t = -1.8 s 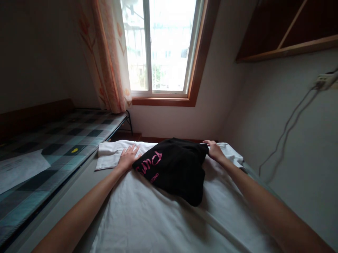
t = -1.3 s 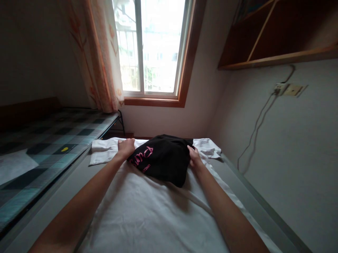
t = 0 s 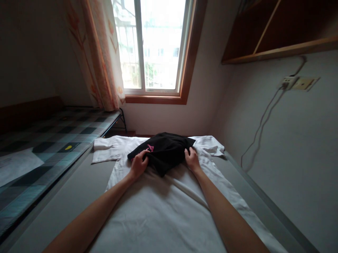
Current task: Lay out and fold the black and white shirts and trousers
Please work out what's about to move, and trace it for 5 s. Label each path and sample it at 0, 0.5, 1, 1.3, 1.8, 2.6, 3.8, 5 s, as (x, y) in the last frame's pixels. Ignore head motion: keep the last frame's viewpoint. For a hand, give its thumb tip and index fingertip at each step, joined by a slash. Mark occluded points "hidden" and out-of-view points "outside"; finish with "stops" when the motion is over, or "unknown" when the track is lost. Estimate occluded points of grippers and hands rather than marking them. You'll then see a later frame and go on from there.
black T-shirt with pink lettering: (164, 152) (164, 154) (164, 154) (164, 154) (165, 145) (161, 154) (156, 154) (158, 156)
left hand: (148, 157)/(151, 153) (152, 166)/(154, 163) stops
right hand: (186, 149)/(187, 153) (185, 149)/(187, 153) (185, 149)/(187, 153) (186, 147)/(187, 152) (190, 146)/(193, 135) (182, 152)/(179, 150) (169, 160)/(163, 160) (197, 146)/(197, 144)

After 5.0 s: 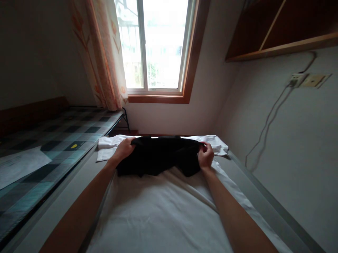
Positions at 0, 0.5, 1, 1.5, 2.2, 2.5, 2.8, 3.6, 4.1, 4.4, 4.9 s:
black T-shirt with pink lettering: (161, 155) (159, 155) (163, 154) (161, 152) (186, 151) (181, 149) (183, 149) (182, 152) (183, 153) (184, 149) (170, 156)
left hand: (135, 144)/(138, 145) (132, 143)/(136, 131) (142, 149)/(144, 146) (157, 157)/(164, 155) (162, 165)/(163, 147) (164, 171)/(168, 156) (169, 172)/(173, 156) (170, 167)/(168, 163) (168, 163)/(167, 162) (153, 142)/(152, 141) (145, 136)/(143, 137)
right hand: (201, 146)/(200, 143) (190, 151)/(189, 149) (192, 149)/(199, 137) (163, 163)/(167, 146) (204, 145)/(214, 143) (193, 148)/(190, 136) (181, 156)/(174, 149) (185, 155)/(183, 146) (187, 153)/(185, 146) (196, 147)/(196, 142) (172, 156)/(176, 164)

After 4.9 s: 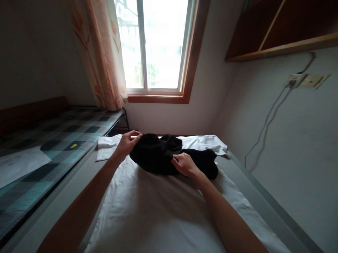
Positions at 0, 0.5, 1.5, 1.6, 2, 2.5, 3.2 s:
left hand: (144, 135)/(142, 136) (150, 164)/(153, 149) (146, 144)/(144, 141) (145, 143)/(145, 140) (133, 133)/(133, 127) (146, 141)/(143, 136) (139, 156)/(142, 151)
right hand: (171, 156)/(175, 163) (178, 151)/(178, 145) (203, 143)/(202, 143) (203, 143)/(201, 144) (190, 145)/(189, 150) (189, 144)/(190, 149) (193, 146)/(200, 139)

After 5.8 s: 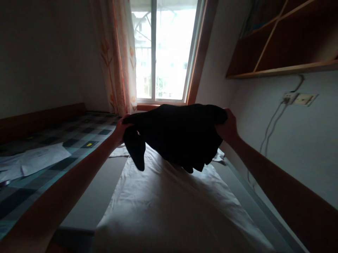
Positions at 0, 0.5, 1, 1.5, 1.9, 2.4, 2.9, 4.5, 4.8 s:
black T-shirt with pink lettering: (174, 134) (189, 172) (181, 196) (179, 186) (177, 198) (170, 158) (168, 179) (174, 180) (174, 182)
right hand: (211, 120)/(212, 113) (212, 126)/(209, 124) (205, 153)/(206, 153) (210, 142)/(211, 137) (207, 159)/(206, 157) (216, 106)/(221, 97) (181, 146)/(185, 139) (209, 139)/(211, 140) unknown

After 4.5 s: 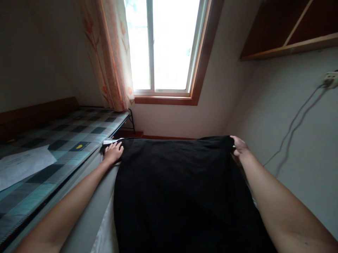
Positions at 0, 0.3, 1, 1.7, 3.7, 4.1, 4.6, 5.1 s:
black T-shirt with pink lettering: (182, 190) (181, 190) (185, 194) (189, 209) (186, 214) (186, 214) (185, 212) (181, 213)
left hand: (122, 147)/(121, 142) (122, 147)/(121, 142) (121, 153)/(123, 149) (124, 176)/(129, 176) (102, 208)/(100, 208) (126, 175)/(122, 170) (136, 172)/(132, 161) (133, 177)/(123, 154)

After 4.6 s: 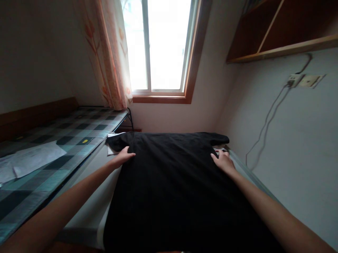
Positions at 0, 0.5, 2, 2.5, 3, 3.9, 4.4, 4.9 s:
black T-shirt with pink lettering: (177, 184) (174, 184) (170, 179) (170, 178) (168, 179) stops
left hand: (138, 154)/(135, 148) (137, 158)/(127, 143) (107, 143)/(106, 139) (106, 139)/(108, 137) (102, 142)/(101, 139) (129, 144)/(127, 140) (126, 144)/(124, 141) (122, 158)/(116, 156)
right hand: (213, 154)/(216, 151) (207, 155)/(212, 148) (206, 146)/(212, 144) (207, 147)/(213, 144) (207, 147)/(212, 145) (214, 144)/(217, 143) (196, 147)/(196, 142) (198, 150)/(198, 146)

